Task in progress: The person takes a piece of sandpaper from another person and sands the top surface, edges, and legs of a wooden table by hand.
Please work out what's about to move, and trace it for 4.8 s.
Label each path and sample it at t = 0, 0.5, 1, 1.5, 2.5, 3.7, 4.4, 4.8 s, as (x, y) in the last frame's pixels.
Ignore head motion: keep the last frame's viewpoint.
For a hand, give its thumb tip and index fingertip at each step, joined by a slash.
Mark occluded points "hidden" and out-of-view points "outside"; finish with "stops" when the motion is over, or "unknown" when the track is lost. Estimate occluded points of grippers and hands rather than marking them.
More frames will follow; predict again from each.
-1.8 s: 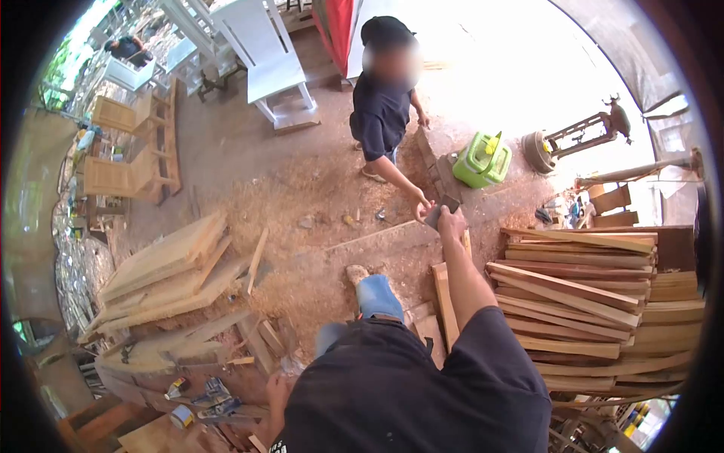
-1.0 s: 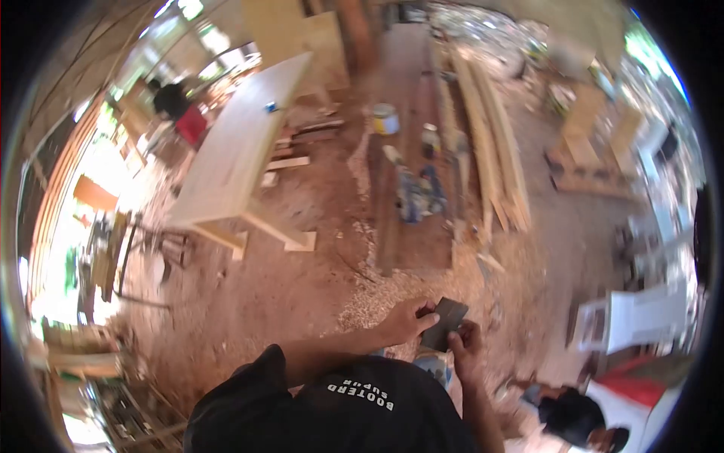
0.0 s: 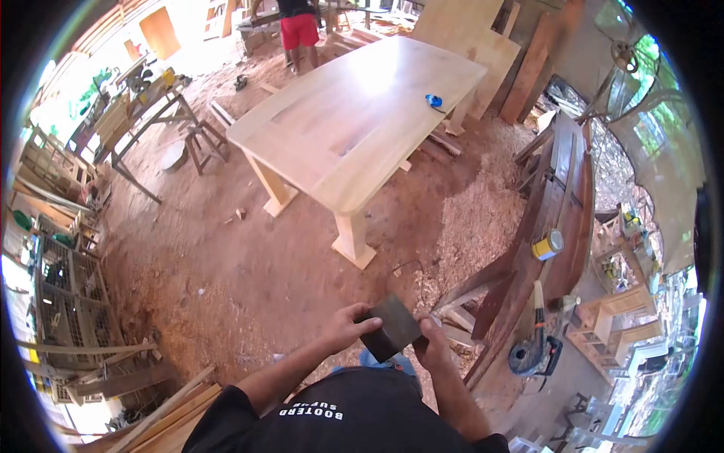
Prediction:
dark folded sandpaper sheet: (390, 327) (461, 186) (499, 165) (522, 174) (499, 84) (449, 46) (451, 42) (420, 46)
left hand: (379, 321)/(377, 316) (452, 181)/(448, 187) (440, 123)/(435, 129) (446, 97)/(436, 89) (454, 63)/(448, 64) (418, 64)/(407, 62) (402, 58)/(394, 55) (395, 62)/(385, 60)
right hand: (426, 322)/(412, 317) (477, 177)/(458, 175) (503, 159)/(500, 162) (522, 168)/(521, 172) (501, 80)/(499, 82) (448, 48)/(445, 44) (450, 44)/(448, 41) (417, 48)/(415, 44)

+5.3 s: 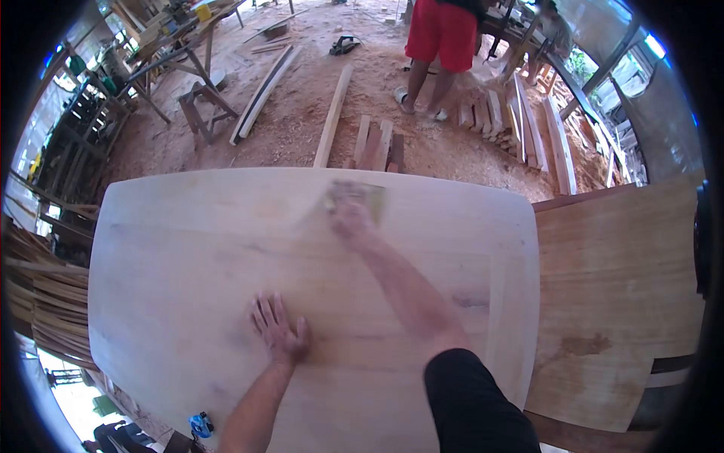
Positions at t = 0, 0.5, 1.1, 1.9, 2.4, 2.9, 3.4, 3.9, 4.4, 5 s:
dark folded sandpaper sheet: (356, 202) (456, 195) (332, 190) (475, 203) (520, 213) (302, 221) (518, 233) (527, 235) (517, 240) (525, 233)
right hand: (334, 209)/(334, 188) (442, 198)/(445, 180) (316, 197)/(314, 177) (464, 207)/(468, 189) (501, 207)/(506, 197) (284, 238)/(278, 217) (506, 242)/(519, 229) (527, 239)/(543, 233) (510, 251)/(521, 236) (521, 241)/(524, 219)

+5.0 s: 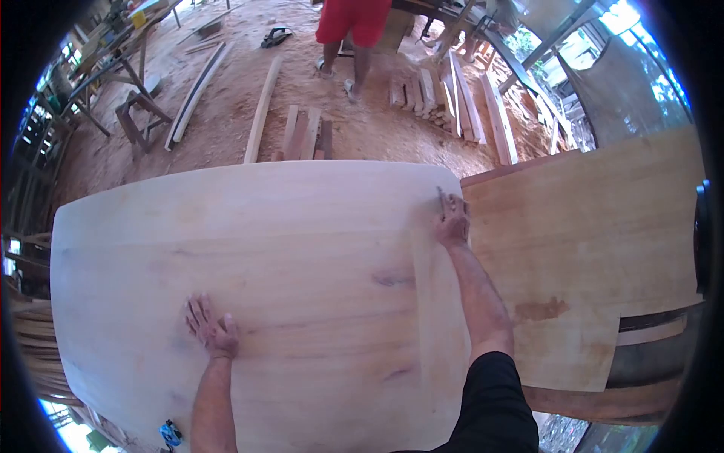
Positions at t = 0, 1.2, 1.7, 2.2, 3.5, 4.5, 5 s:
dark folded sandpaper sheet: (448, 204) (330, 200) (349, 194) (371, 213) (404, 233) (232, 230) (446, 217)
right hand: (445, 212)/(445, 190) (310, 220)/(320, 189) (318, 207)/(343, 182) (351, 229)/(363, 203) (376, 238)/(403, 222) (211, 257)/(224, 222) (417, 209)/(442, 200)

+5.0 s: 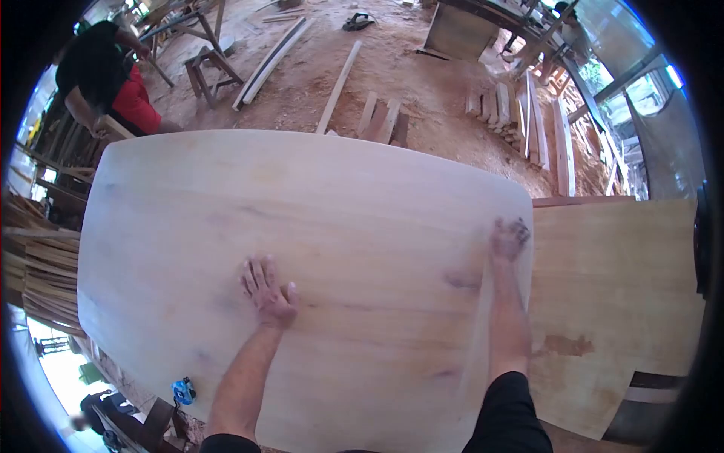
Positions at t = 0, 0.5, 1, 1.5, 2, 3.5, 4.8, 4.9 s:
dark folded sandpaper sheet: (517, 233) (381, 173) (408, 162) (465, 173) (387, 198) (480, 262) (506, 294) (505, 295)
left hand: (290, 288)/(269, 259) (291, 287)/(269, 257) (291, 287)/(269, 256) (291, 288)/(269, 257) (292, 287)/(272, 257) (256, 316)/(235, 296) (232, 325)/(210, 309) (232, 324)/(210, 309)
right hand: (493, 220)/(516, 217) (355, 187)/(375, 159) (382, 166)/(410, 149) (442, 172)/(463, 159) (361, 221)/(381, 191) (472, 275)/(483, 256) (507, 304)/(511, 288) (502, 305)/(505, 288)

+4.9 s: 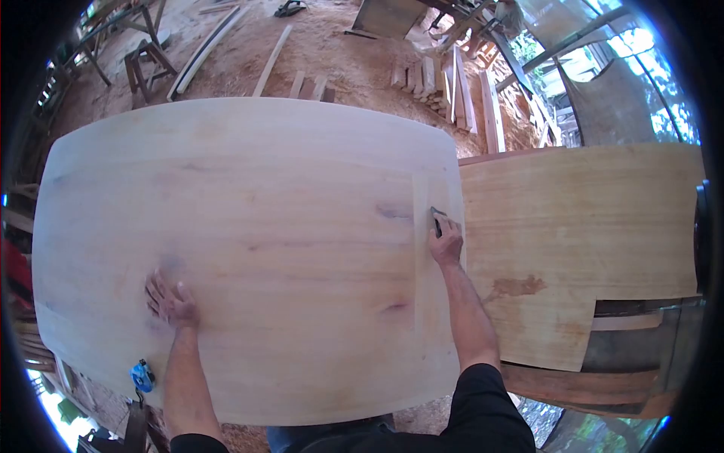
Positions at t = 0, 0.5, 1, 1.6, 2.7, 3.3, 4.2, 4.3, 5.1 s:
dark folded sandpaper sheet: (439, 221) (458, 214) (216, 188) (473, 219) (403, 231) (417, 228) (414, 228) (416, 225) (415, 231)
right hand: (439, 231)/(438, 214) (447, 210)/(454, 200) (212, 207)/(208, 192) (468, 223)/(473, 211) (412, 236)/(417, 233) (409, 238)/(423, 230) (412, 240)/(412, 229) (410, 240)/(413, 225) (400, 236)/(412, 221)

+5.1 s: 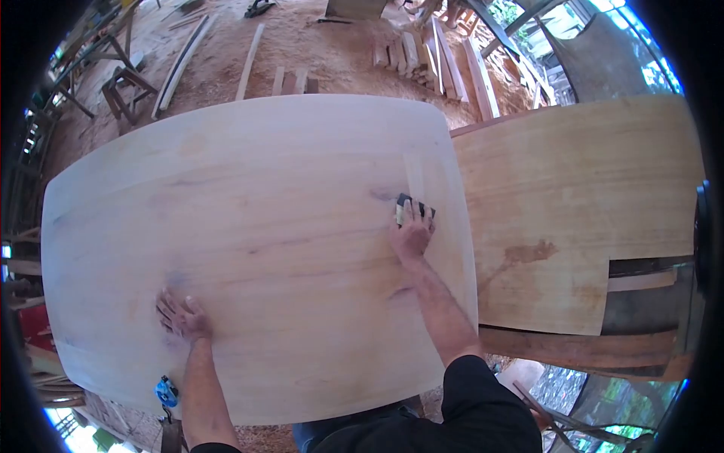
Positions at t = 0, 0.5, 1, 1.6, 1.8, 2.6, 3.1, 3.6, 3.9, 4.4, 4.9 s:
dark folded sandpaper sheet: (413, 211) (453, 188) (190, 212) (396, 169) (218, 204) (279, 225) (438, 229) (202, 276) (408, 248) (458, 206) (461, 232)
right hand: (398, 217)/(409, 201) (434, 192)/(446, 179) (191, 235)/(186, 212) (375, 180)/(389, 163) (210, 233)/(208, 209) (267, 249)/(273, 223) (413, 241)/(425, 220) (206, 301)/(199, 272) (385, 268)/(397, 243) (441, 211)/(454, 196) (447, 241)/(456, 222)

